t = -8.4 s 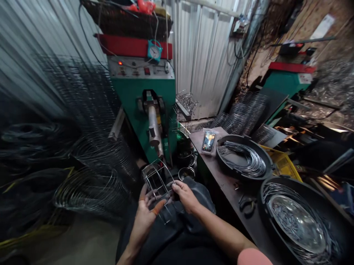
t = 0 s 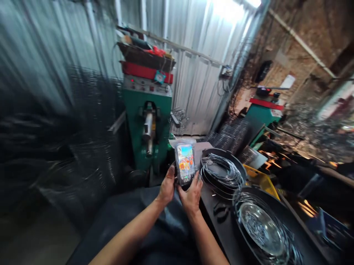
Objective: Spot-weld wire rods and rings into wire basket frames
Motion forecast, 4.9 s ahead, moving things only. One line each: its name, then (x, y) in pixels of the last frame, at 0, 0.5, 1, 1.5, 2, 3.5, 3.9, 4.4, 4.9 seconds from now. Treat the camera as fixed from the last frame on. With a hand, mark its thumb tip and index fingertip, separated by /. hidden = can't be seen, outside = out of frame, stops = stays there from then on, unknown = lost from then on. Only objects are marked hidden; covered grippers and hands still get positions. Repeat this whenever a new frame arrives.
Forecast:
smartphone in clear plastic bag: (186, 163) (151, 170) (153, 176) (152, 182) (156, 183) (157, 185) (157, 186) (159, 187) (160, 188)
left hand: (172, 166)/(179, 160) (136, 170)/(144, 169) unknown
right hand: (178, 182)/(198, 170) (147, 202)/(164, 181) (151, 203)/(165, 184) (170, 179)/(168, 178) (169, 179)/(169, 181) (171, 182)/(171, 185) (171, 183)/(170, 187) (172, 184)/(171, 188) (174, 185)/(173, 189)

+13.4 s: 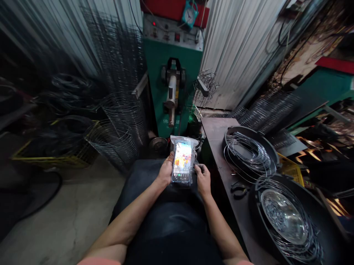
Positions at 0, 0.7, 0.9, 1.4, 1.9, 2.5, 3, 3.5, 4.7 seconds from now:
smartphone in clear plastic bag: (183, 160) (182, 162) (181, 161) (181, 161) (182, 162) (185, 165) (185, 167) stops
left hand: (174, 152)/(180, 153) (174, 152)/(179, 155) (173, 152)/(178, 155) (172, 153)/(177, 156) (172, 153)/(178, 154) (176, 156)/(183, 159) (177, 158)/(184, 160) stops

